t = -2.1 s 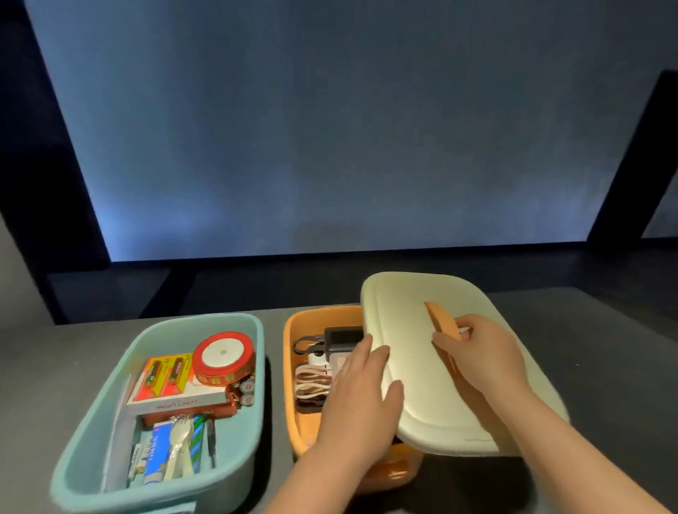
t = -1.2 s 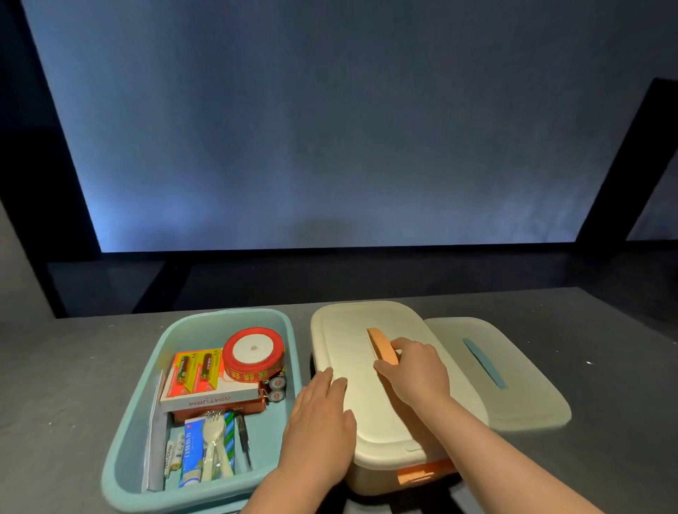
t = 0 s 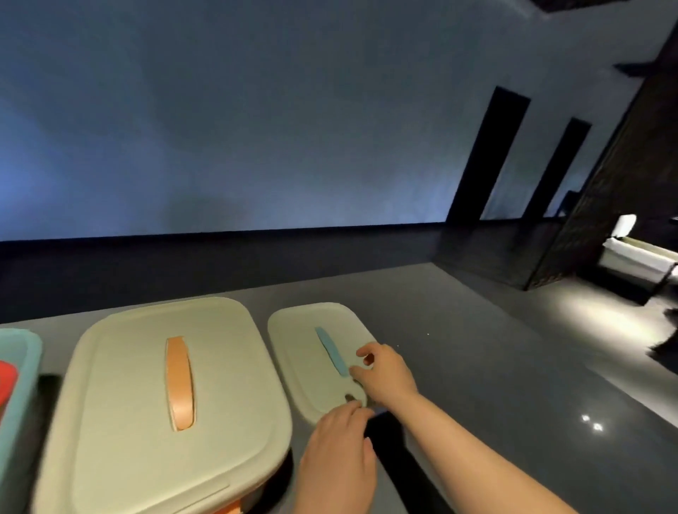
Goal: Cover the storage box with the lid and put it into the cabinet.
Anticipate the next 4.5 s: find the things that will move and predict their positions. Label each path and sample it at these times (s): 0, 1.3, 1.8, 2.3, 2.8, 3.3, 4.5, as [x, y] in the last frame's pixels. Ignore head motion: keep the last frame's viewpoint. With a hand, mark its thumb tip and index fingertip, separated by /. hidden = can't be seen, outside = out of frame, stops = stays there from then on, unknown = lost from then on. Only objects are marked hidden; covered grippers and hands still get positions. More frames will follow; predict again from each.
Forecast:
cream lid with blue handle: [326, 355] [308, 339] outside outside outside outside outside
blue storage box: [15, 392] [15, 392] [15, 392] [15, 392] [15, 392] outside hidden
left hand: [367, 425]/[378, 389] [281, 396]/[265, 346] outside outside outside outside outside
right hand: [351, 366]/[356, 351] [291, 298]/[322, 309] outside outside outside outside outside

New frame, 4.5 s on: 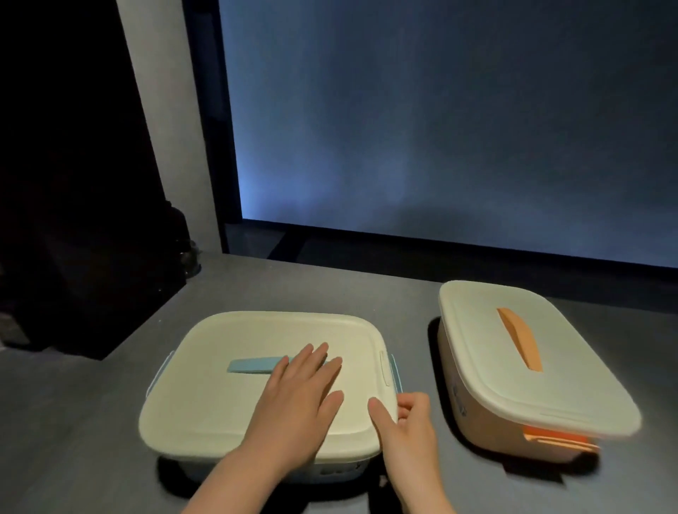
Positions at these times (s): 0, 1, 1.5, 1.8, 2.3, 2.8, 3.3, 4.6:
cream lid with blue handle: [267, 382] [266, 381] [310, 380] [318, 380] [317, 383] [290, 369] stops
orange storage box: [503, 429] [503, 429] [503, 429] [503, 429] [503, 429] [503, 429] [524, 445] [498, 443]
blue storage box: [291, 469] [292, 475] [237, 470] [244, 476] [250, 475] [419, 403] stops
left hand: [340, 382]/[343, 345] [325, 379]/[335, 350] [172, 385]/[147, 368] [177, 382]/[169, 370] [174, 377]/[169, 354] [387, 361]/[390, 325] [556, 375]/[526, 340] [552, 398]/[523, 343]
right hand: [368, 402]/[387, 406] [365, 385]/[379, 345] [195, 393]/[187, 360] [196, 393]/[188, 360] [196, 393]/[190, 360] [411, 391]/[405, 358] [571, 379]/[560, 359] [523, 324]/[506, 316]

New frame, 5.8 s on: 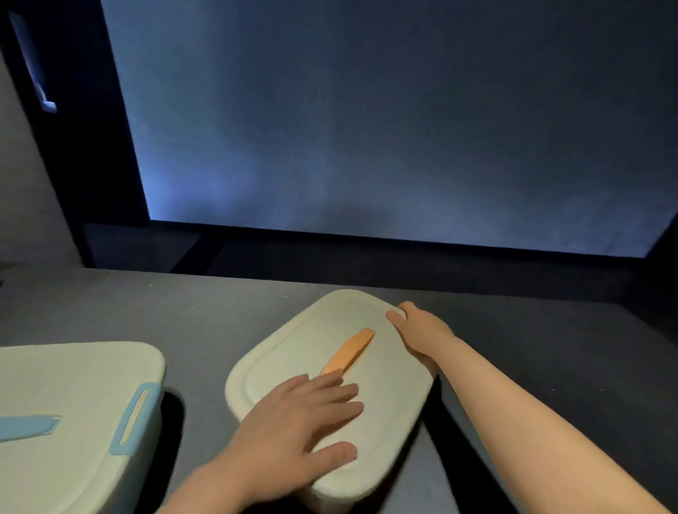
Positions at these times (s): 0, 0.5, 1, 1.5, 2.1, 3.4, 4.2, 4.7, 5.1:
cream lid with orange handle: [339, 376] [341, 438] [349, 437] [351, 440] [336, 460] [342, 437] [350, 449] outside hidden
orange storage box: [337, 500] outside outside outside outside outside outside outside hidden
left hand: [361, 448]/[370, 395] [395, 419]/[402, 371] [437, 427]/[444, 386] [436, 427]/[442, 388] [226, 412]/[217, 366] [263, 391]/[246, 352] [269, 386]/[246, 343] [335, 465]/[328, 390] unknown
right hand: [390, 308]/[398, 307] [459, 428]/[479, 436] [441, 439]/[441, 434] [446, 438]/[447, 416] [253, 421]/[249, 377] [432, 416]/[445, 376] [449, 427]/[467, 405] outside unknown

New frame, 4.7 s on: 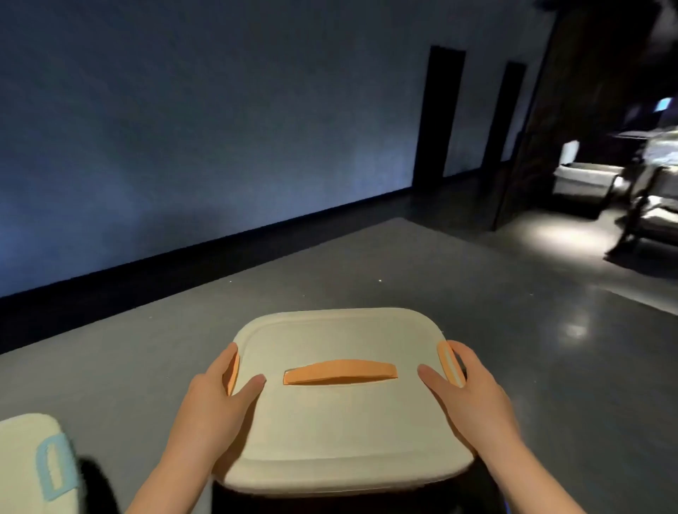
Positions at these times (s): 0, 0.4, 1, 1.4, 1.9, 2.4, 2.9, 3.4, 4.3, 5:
cream lid with orange handle: [343, 394] outside hidden hidden hidden hidden hidden hidden hidden hidden
orange storage box: [343, 495] outside hidden hidden hidden hidden hidden hidden hidden hidden
left hand: [262, 373]/[233, 339] [504, 495]/[474, 410] unknown
right hand: [423, 362]/[445, 339] outside unknown

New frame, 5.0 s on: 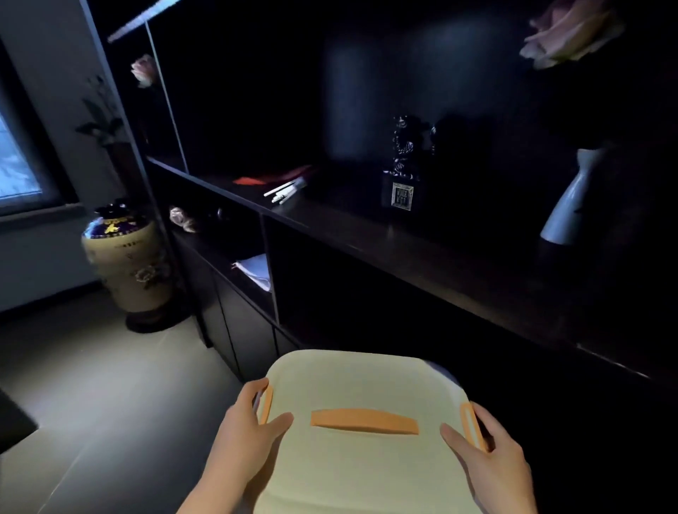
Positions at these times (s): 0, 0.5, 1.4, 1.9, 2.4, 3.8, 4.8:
cream lid with orange handle: [366, 437] [365, 359] [357, 311] [367, 308] [370, 306] hidden hidden
orange storage box: hidden [343, 417] [337, 339] [350, 327] [355, 329] hidden hidden
left hand: [289, 410]/[265, 378] [320, 328]/[312, 307] [340, 318]/[339, 321] [359, 311]/[370, 297] [358, 308]/[370, 301] unknown
right hand: [439, 428]/[467, 402] [425, 366]/[453, 365] [340, 331]/[365, 333] [353, 319]/[378, 313] [361, 325]/[379, 315] unknown

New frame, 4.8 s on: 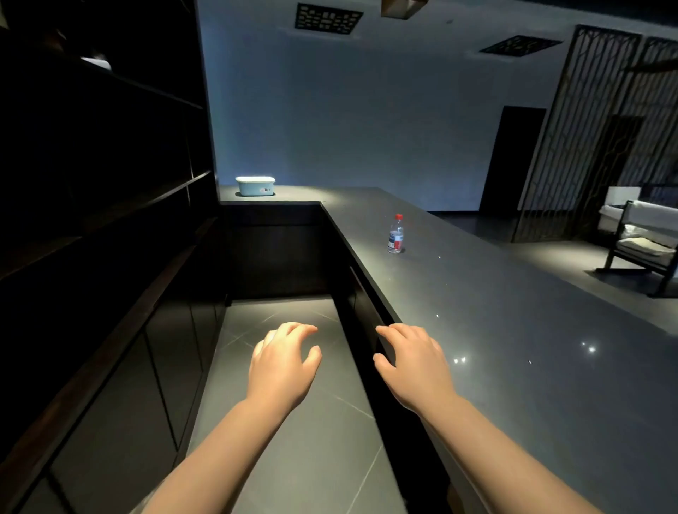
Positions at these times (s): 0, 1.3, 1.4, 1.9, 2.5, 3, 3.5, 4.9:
water bottle with red cap: [396, 235] [396, 235] [396, 235] [380, 225] [312, 190] [297, 181] [287, 184] [286, 178]
left hand: [315, 343]/[316, 325] [361, 239]/[363, 236] [364, 240]/[366, 237] [355, 237]/[356, 234] [291, 198]/[291, 195] [279, 185]/[278, 182] [267, 182]/[266, 179] [265, 178]/[265, 176]
right hand: [377, 350]/[376, 324] [387, 237]/[405, 230] [387, 236]/[408, 231] [372, 227]/[385, 224] [306, 193]/[315, 189] [292, 183]/[299, 180] [283, 186]/[290, 182] [271, 177]/[273, 179]

